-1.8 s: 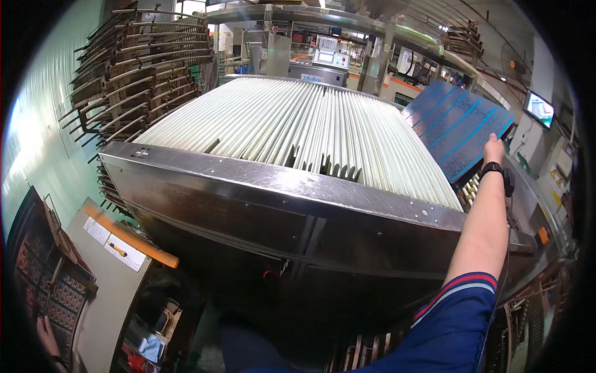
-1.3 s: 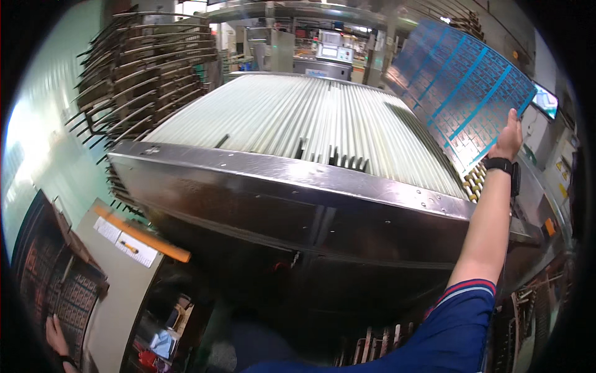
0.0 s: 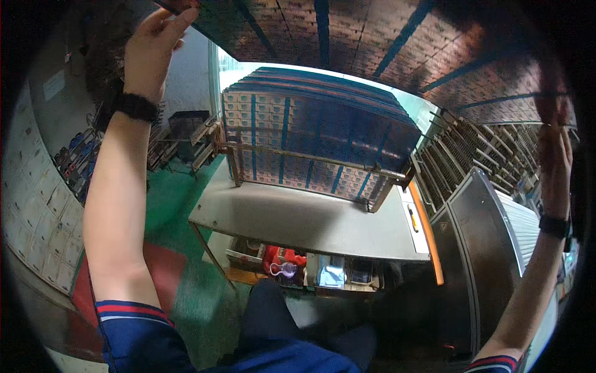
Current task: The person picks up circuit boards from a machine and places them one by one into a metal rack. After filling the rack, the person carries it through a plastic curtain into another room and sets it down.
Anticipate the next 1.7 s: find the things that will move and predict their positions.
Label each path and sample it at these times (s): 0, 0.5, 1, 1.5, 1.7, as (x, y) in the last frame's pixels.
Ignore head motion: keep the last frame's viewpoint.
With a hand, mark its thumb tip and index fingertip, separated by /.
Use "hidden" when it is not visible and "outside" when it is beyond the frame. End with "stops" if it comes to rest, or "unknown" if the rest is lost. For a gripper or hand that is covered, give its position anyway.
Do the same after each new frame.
blue and copper circuit board: (377, 39) (323, 81) (323, 76) (327, 93) (331, 97)
left hand: (179, 16)/(179, 15) (195, 65)/(203, 57) (219, 75)/(219, 70) (226, 80)/(221, 78) (221, 79)/(204, 74)
right hand: (553, 135)/(545, 118) (495, 120)/(488, 100) (462, 117)/(459, 114) (439, 121)/(437, 121) (424, 121)/(421, 123)

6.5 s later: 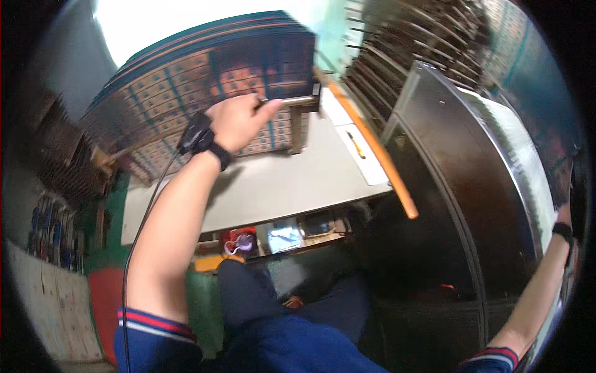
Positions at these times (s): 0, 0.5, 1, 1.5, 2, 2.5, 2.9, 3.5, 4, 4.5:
blue and copper circuit board: (533, 84) (553, 123) (552, 132) (561, 153) hidden hidden hidden hidden hidden hidden
left hand: (277, 103)/(260, 111) (240, 93)/(236, 95) (258, 93)/(244, 109) (254, 95)/(244, 110) (249, 95)/(241, 104) (235, 89)/(229, 96) (239, 83)/(230, 91) (244, 81)/(231, 90) stops

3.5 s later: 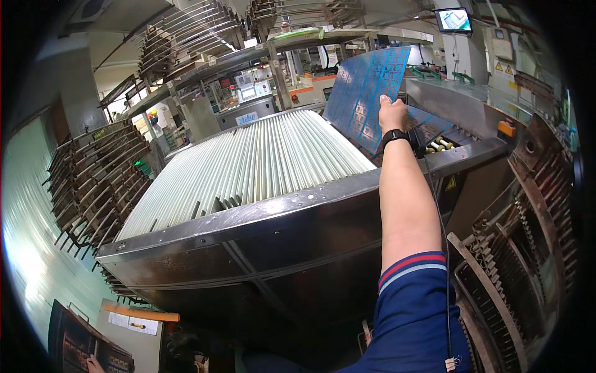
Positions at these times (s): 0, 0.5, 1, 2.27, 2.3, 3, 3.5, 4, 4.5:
blue and copper circuit board: (366, 95) (361, 95) (347, 92) (352, 94) (352, 94) (368, 111) (362, 107) hidden hidden
left hand: (87, 353)/(91, 362) (88, 354)/(89, 360) (88, 356)/(88, 361) (87, 355)/(89, 362) (89, 355)/(91, 362) (88, 356)/(88, 361) (90, 363)/(83, 357) (100, 357)/(94, 356) unknown
right hand: (382, 96)/(387, 104) (378, 94)/(384, 102) (367, 96)/(373, 103) (371, 96)/(377, 102) (371, 97)/(377, 103) (401, 112)/(405, 110) (318, 99)/(318, 101) (95, 267)/(97, 266) (73, 301)/(81, 310)

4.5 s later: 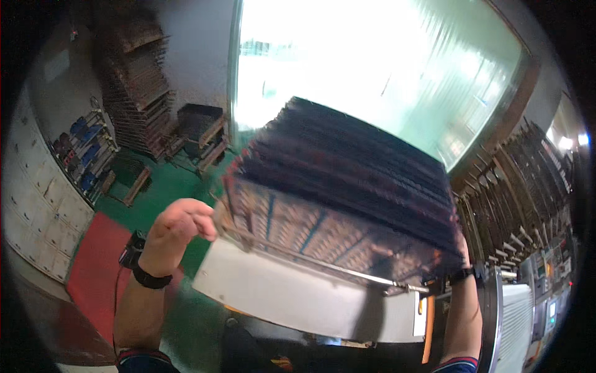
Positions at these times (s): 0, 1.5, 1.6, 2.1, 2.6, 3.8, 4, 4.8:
metal rack of circuit boards: (340, 198) (236, 169) (238, 169) (266, 143) (299, 103) (330, 77) (332, 80) (293, 54)
left hand: (197, 229)/(211, 216) (161, 126)/(157, 132) (164, 126)/(160, 131) (224, 98)/(218, 100) (259, 85)/(254, 87) (309, 66)/(306, 72) (310, 63)/(307, 69) (271, 50)/(270, 52)
right hand: (454, 218)/(440, 220) (370, 283)/(370, 279) (368, 282)/(369, 279) (380, 259)/(379, 268) (376, 159)/(374, 162) (383, 93)/(383, 99) (389, 100)/(387, 106) (332, 66)/(332, 67)

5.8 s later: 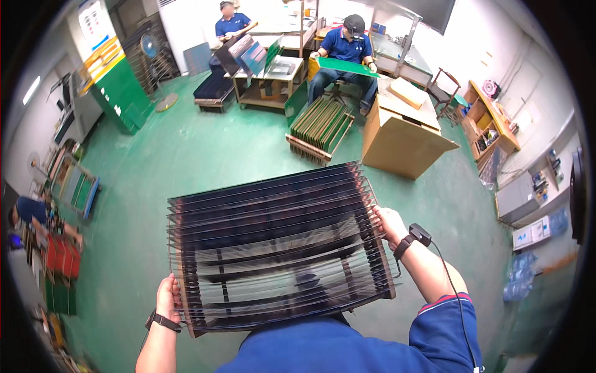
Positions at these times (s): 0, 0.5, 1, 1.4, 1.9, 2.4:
metal rack of circuit boards: (277, 250) (241, 146) (235, 138) (242, 143) (244, 138) (244, 138)
left hand: (172, 276)/(175, 284) (169, 183)/(174, 192) (186, 162)/(186, 162) (193, 161)/(196, 166) (192, 164)/(188, 172) (213, 192)/(211, 195)
right hand: (374, 207)/(373, 216) (321, 136)/(324, 142) (306, 150)/(304, 154) (298, 149)/(296, 156) (300, 134)/(303, 143) (296, 170)/(300, 174)

